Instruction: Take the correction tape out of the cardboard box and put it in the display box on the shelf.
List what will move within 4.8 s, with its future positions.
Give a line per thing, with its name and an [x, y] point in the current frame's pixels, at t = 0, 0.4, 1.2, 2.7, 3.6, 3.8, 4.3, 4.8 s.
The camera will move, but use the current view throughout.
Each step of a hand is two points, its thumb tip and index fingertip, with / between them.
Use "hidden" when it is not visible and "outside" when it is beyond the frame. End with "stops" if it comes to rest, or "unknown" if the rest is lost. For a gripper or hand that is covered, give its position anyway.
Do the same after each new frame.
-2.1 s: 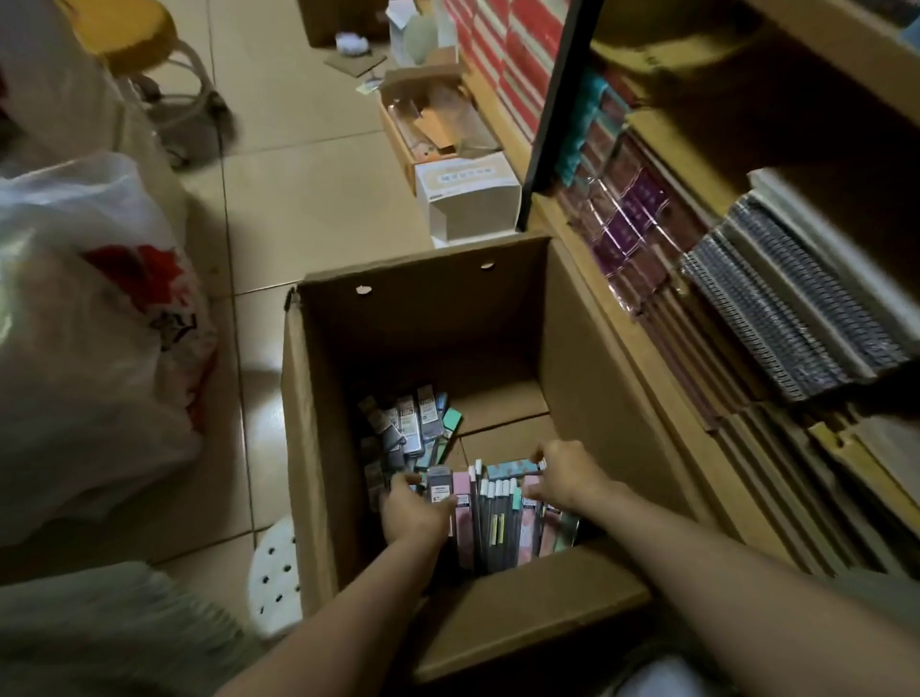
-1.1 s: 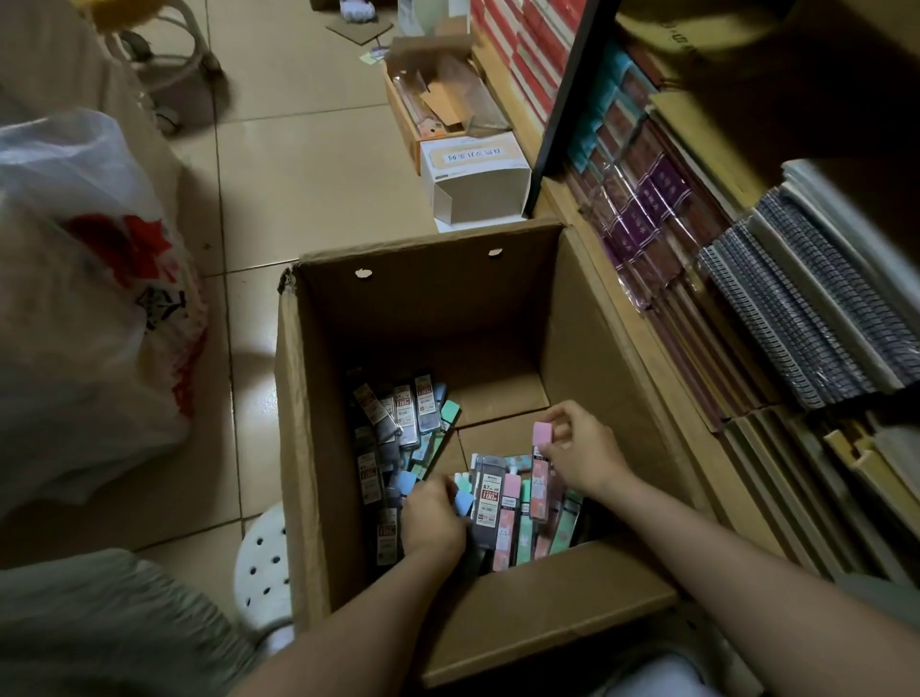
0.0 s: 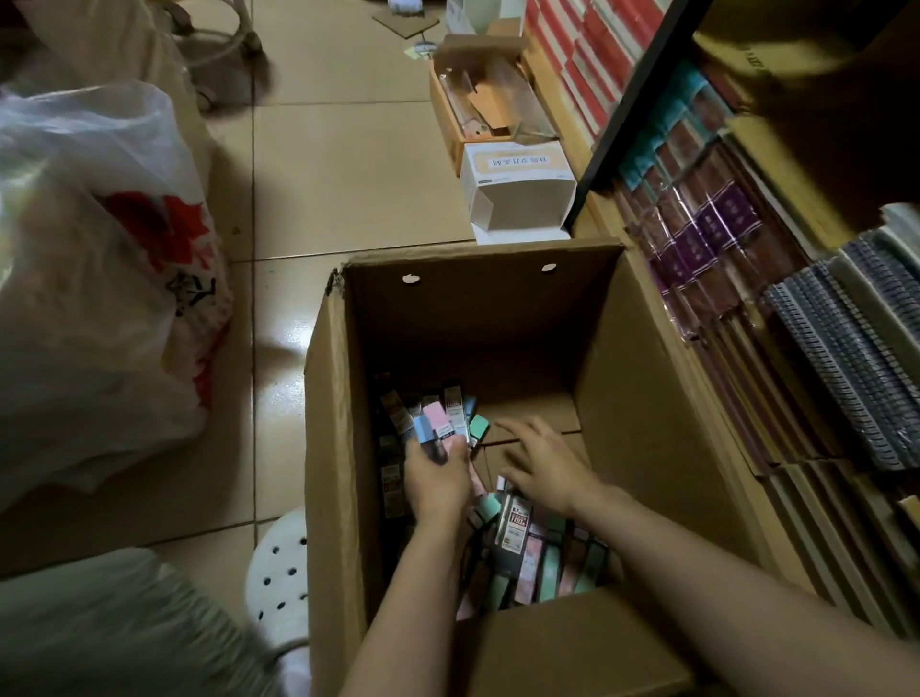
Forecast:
pink correction tape case: [450, 438] [461, 447] [742, 313] outside hidden hidden hidden hidden
blue correction tape case: [430, 443] [441, 450] [695, 280] outside outside outside outside outside
black correction tape case: [513, 533] [525, 516] outside outside outside stops
left hand: [460, 437]/[444, 434] [472, 445]/[457, 438] [763, 297]/[759, 298] outside outside outside outside outside
right hand: [500, 466]/[498, 414] [501, 507]/[525, 472] outside outside unknown

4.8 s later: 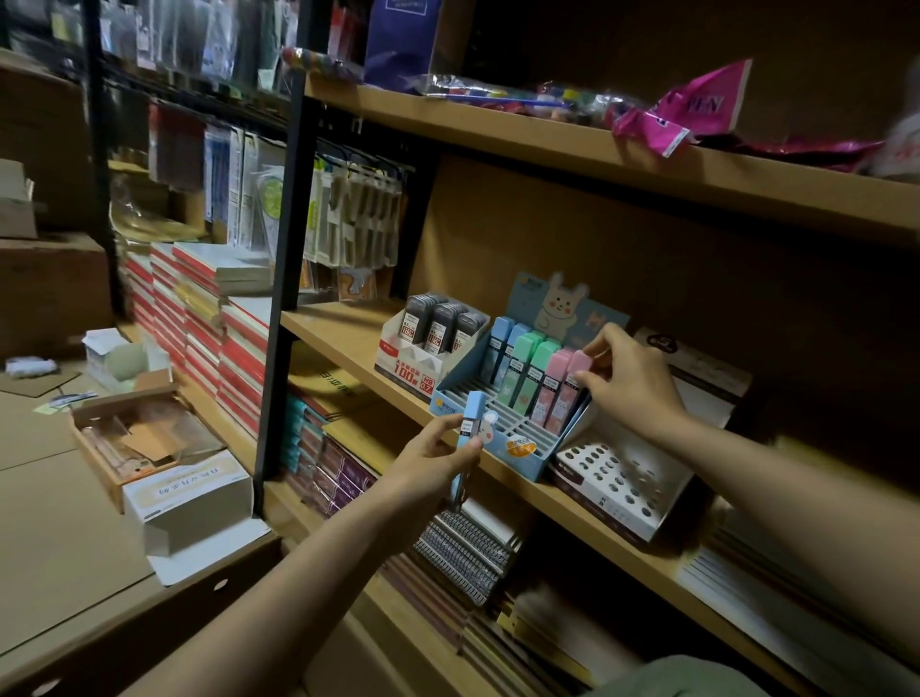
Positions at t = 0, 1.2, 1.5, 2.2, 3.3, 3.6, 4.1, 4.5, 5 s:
blue correction tape case: [466, 443] [513, 318] [498, 343] [491, 350] stops
left hand: [482, 437]/[483, 417] [474, 442]/[470, 384] [476, 448]/[481, 394] [476, 445]/[481, 394] [289, 642]/[292, 627] outside outside outside outside
right hand: [573, 376]/[584, 358] [514, 288]/[520, 270] [497, 315]/[503, 300] [490, 323]/[500, 315] [361, 618]/[350, 608] outside outside outside outside

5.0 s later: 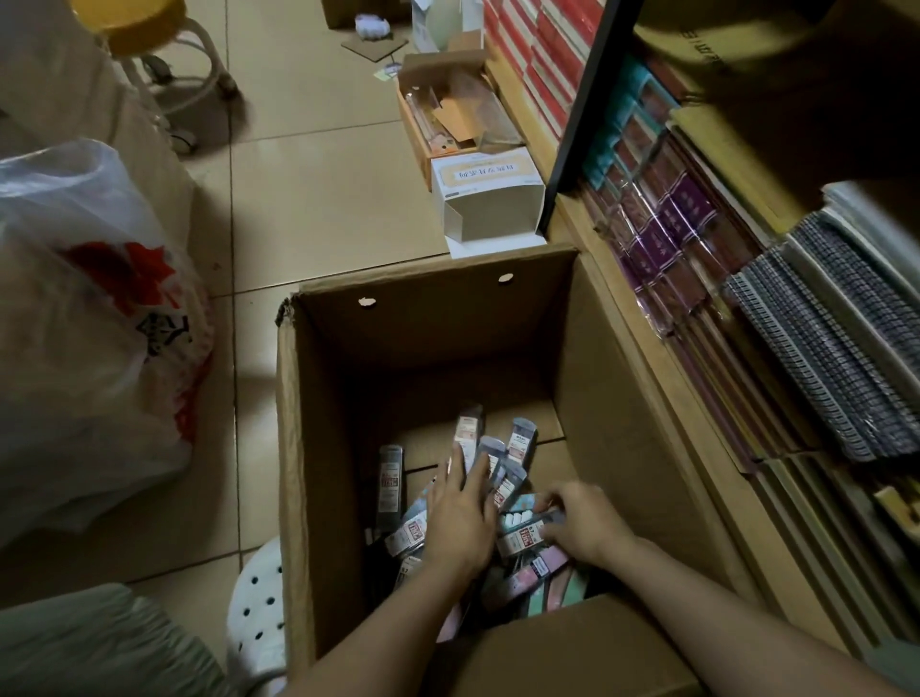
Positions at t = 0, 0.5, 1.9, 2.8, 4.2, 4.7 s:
black correction tape case: [529, 536] [504, 498] [713, 352] outside hidden outside
pink correction tape case: [529, 576] [529, 576] outside hidden hidden hidden
left hand: [492, 488]/[483, 445] [517, 483]/[521, 462] [697, 317]/[747, 249] outside outside outside
right hand: [543, 529]/[537, 513] [519, 472]/[524, 448] [856, 269]/outside unknown

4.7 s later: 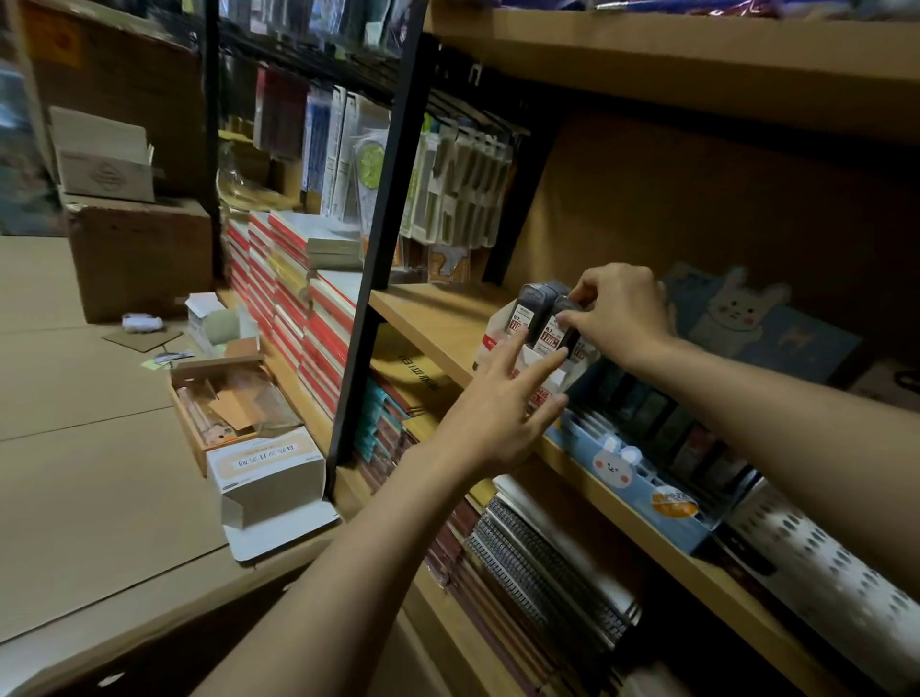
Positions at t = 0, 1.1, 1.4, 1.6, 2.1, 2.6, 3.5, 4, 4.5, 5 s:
pair of black correction tape cases: hidden outside outside outside outside outside outside outside outside [303, 674]
left hand: [564, 395]/[564, 341] outside outside outside outside outside outside outside outside [313, 669]/[319, 664]
right hand: [561, 307]/[574, 300] outside outside outside outside outside outside outside outside outside/[392, 684]

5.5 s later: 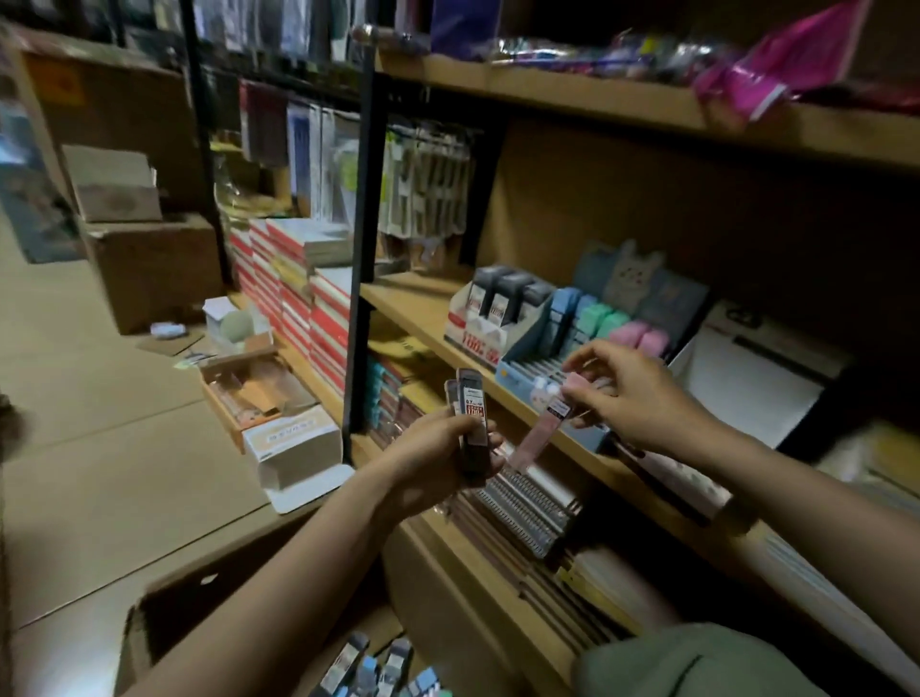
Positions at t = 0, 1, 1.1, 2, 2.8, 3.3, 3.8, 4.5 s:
pair of black correction tape cases: [470, 423] [489, 401] [493, 400] [486, 384] [509, 286] [500, 294] [496, 304] [495, 306]
pink correction tape case: [546, 423] [625, 361] [624, 361] [623, 368] [626, 354] hidden hidden hidden
left hand: [485, 428]/[491, 425] [503, 405]/[509, 390] [509, 402]/[511, 390] [489, 381]/[498, 358] [483, 363]/[470, 318] [496, 363]/[497, 310] [489, 370]/[492, 308] outside
right hand: [563, 384]/[562, 374] [634, 340]/[641, 330] [630, 339]/[640, 326] [618, 342]/[625, 314] [518, 251]/[515, 248] [505, 259]/[508, 259] [502, 274]/[503, 261] [398, 685]/[389, 669]

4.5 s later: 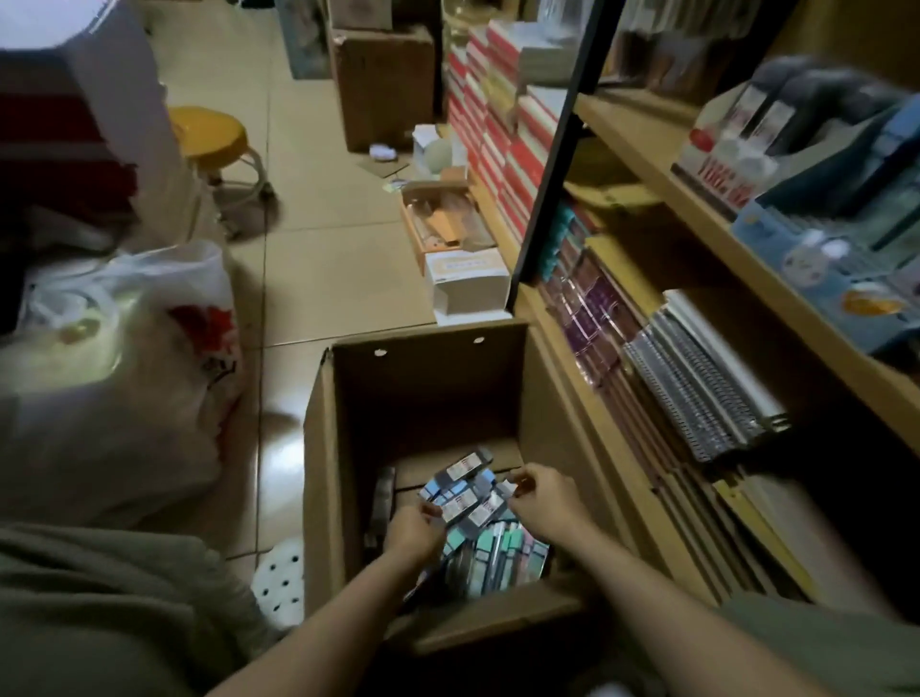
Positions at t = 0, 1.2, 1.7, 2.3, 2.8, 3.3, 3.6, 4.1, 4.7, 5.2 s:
black correction tape case: hidden [440, 500] [443, 505] [438, 539] [449, 521] [456, 530] [458, 519] [487, 425] [611, 236] [699, 209]
green correction tape case: hidden [477, 561] [471, 557] [453, 588] [470, 540] [510, 524] [512, 537] [528, 508] [678, 349] outside
green correction tape case: hidden hidden hidden hidden hidden [465, 558] [469, 546] [511, 461] [631, 297] [743, 261]
left hand: [437, 532]/[439, 516] [450, 511]/[441, 503] [451, 515]/[447, 511] [435, 543]/[434, 536] [451, 529]/[449, 516] [466, 567]/[458, 520] [469, 550]/[464, 510] [516, 449]/[507, 439] [668, 254]/[650, 263] [766, 204]/[746, 211]
right hand: [509, 498]/[504, 482] [489, 501]/[495, 491] [474, 557]/[481, 545] [466, 580]/[472, 556] [480, 525]/[490, 518] [519, 496]/[527, 492] [521, 508]/[526, 504] [534, 468]/[526, 447] [698, 299]/[715, 274] outside

